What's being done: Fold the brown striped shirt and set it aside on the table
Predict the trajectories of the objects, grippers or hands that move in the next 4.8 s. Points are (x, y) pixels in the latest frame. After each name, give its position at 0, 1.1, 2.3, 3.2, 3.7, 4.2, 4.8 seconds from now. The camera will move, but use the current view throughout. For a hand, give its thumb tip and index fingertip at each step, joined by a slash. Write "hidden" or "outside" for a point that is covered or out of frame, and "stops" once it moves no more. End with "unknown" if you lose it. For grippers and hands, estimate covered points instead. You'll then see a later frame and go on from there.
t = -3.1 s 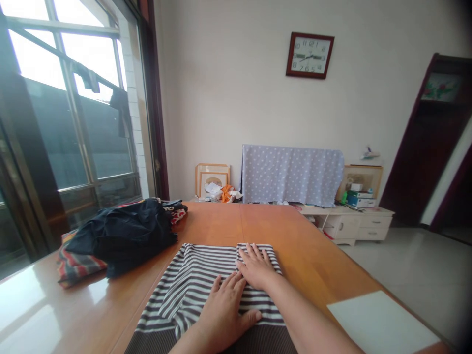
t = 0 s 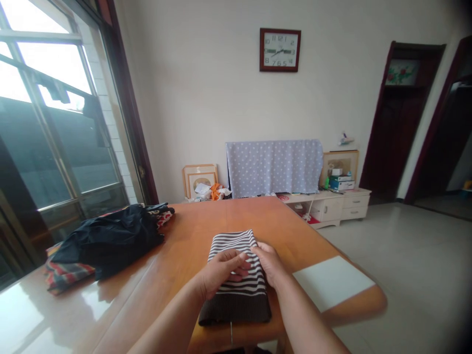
brown and white striped shirt: (236, 282) (234, 269) (235, 274) (234, 270) (230, 262) (227, 258) (227, 259)
left hand: (245, 255)/(247, 262) (218, 236)/(216, 232) (240, 254)/(236, 240) (219, 242)/(219, 239) (218, 239)/(219, 226) (220, 241)/(227, 228) (221, 240)/(223, 239)
right hand: (250, 247)/(248, 247) (248, 232)/(250, 228) (241, 242)/(243, 232) unknown

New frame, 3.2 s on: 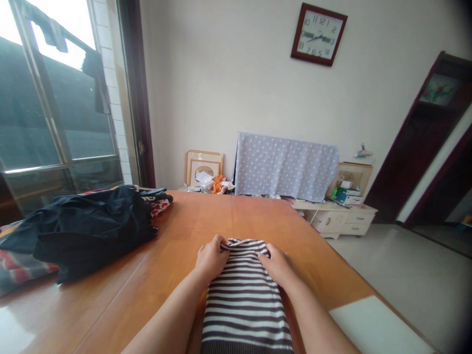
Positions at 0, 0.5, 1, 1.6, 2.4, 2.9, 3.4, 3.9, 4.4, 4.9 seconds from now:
brown and white striped shirt: (245, 295) (245, 292) (247, 290) (246, 291) (245, 294) (243, 291) (241, 290) (240, 286) (241, 287) (242, 290)
left hand: (227, 251)/(226, 247) (230, 254)/(233, 235) (235, 258)/(245, 241) (235, 256)/(237, 254) (233, 259)/(239, 247) (238, 252)/(237, 244) (232, 242)/(228, 241) (226, 234)/(222, 231) (224, 233)/(220, 228) (218, 236)/(220, 236)

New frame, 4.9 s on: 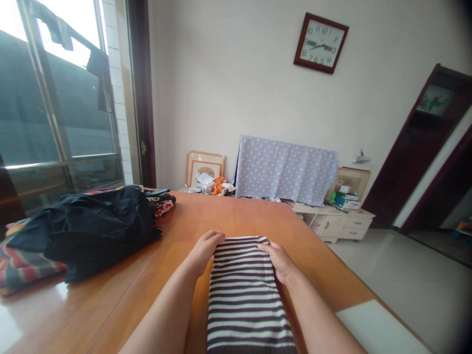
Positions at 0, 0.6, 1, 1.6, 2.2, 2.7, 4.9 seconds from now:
brown and white striped shirt: (246, 292) (247, 294) (247, 296) (247, 295) (246, 299) (250, 307) (225, 335)
left hand: (225, 238)/(225, 238) (224, 253)/(225, 243) (222, 261)/(226, 257) (227, 248)/(221, 249) (218, 237)/(219, 233) (248, 264)/(245, 251) (173, 297)/(163, 319)
right hand: (259, 246)/(256, 244) (272, 254)/(266, 247) (273, 259)/(266, 251) (273, 255)/(268, 248) (269, 242)/(269, 237) (258, 255)/(254, 245) (275, 338)/(272, 306)

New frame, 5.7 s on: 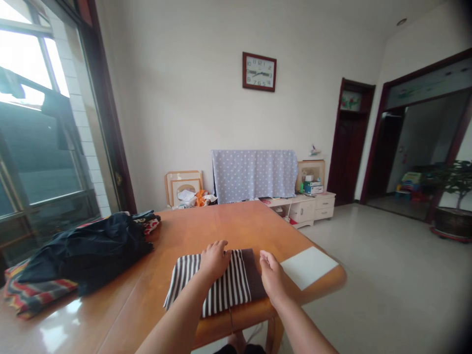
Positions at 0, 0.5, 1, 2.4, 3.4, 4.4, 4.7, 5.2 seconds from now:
brown and white striped shirt: (218, 281) (220, 281) (222, 280) (217, 281) (208, 286) (210, 292) (211, 287) (212, 286)
left hand: (228, 251)/(228, 244) (234, 255)/(237, 254) (238, 252)/(234, 252) (215, 257)/(212, 260) (158, 275)/(163, 274) (150, 298)/(157, 301) (166, 291)/(165, 306) (171, 289)/(173, 285)
right hand: (262, 257)/(259, 252) (262, 257)/(260, 250) (256, 266)/(257, 249) (244, 250)/(238, 246) (227, 264)/(227, 252) (178, 286)/(180, 291) (177, 285)/(181, 289) (179, 284)/(182, 287)

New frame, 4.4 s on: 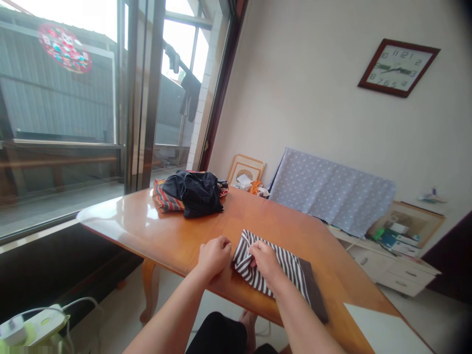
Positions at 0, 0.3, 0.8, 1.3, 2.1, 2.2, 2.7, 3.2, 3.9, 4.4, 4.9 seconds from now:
left hand: (230, 244)/(231, 249) (240, 246)/(236, 256) (243, 247)/(244, 246) (244, 250)/(243, 246) (237, 257)/(240, 261) (236, 257)/(238, 262) (234, 250)/(235, 253) (256, 240)/(259, 238) (270, 257)/(262, 243) (270, 258)/(263, 242) (275, 255)/(267, 243)
right hand: (250, 249)/(251, 254) (253, 249)/(253, 253) (254, 248)/(254, 252) (254, 247)/(255, 251) (255, 244)/(250, 242) (252, 247)/(246, 241) (240, 254)/(239, 242) (277, 241)/(272, 237) (274, 253)/(277, 246) (284, 262)/(290, 253) (318, 270)/(320, 282)

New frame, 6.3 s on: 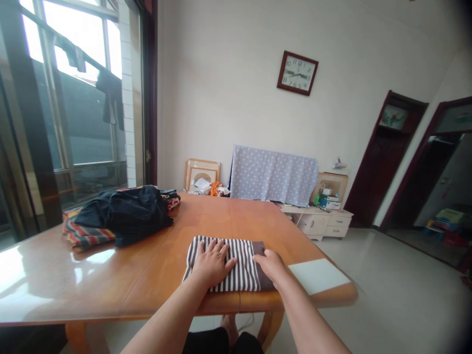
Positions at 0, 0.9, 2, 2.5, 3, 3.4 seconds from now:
brown and white striped shirt: (231, 264) (232, 262) (213, 268) (208, 271) (207, 270) (209, 267)
left hand: (235, 260)/(230, 247) (232, 258)/(232, 247) (215, 266)/(218, 249) (197, 244)/(207, 243) (200, 251)/(199, 234) (197, 257)/(197, 235)

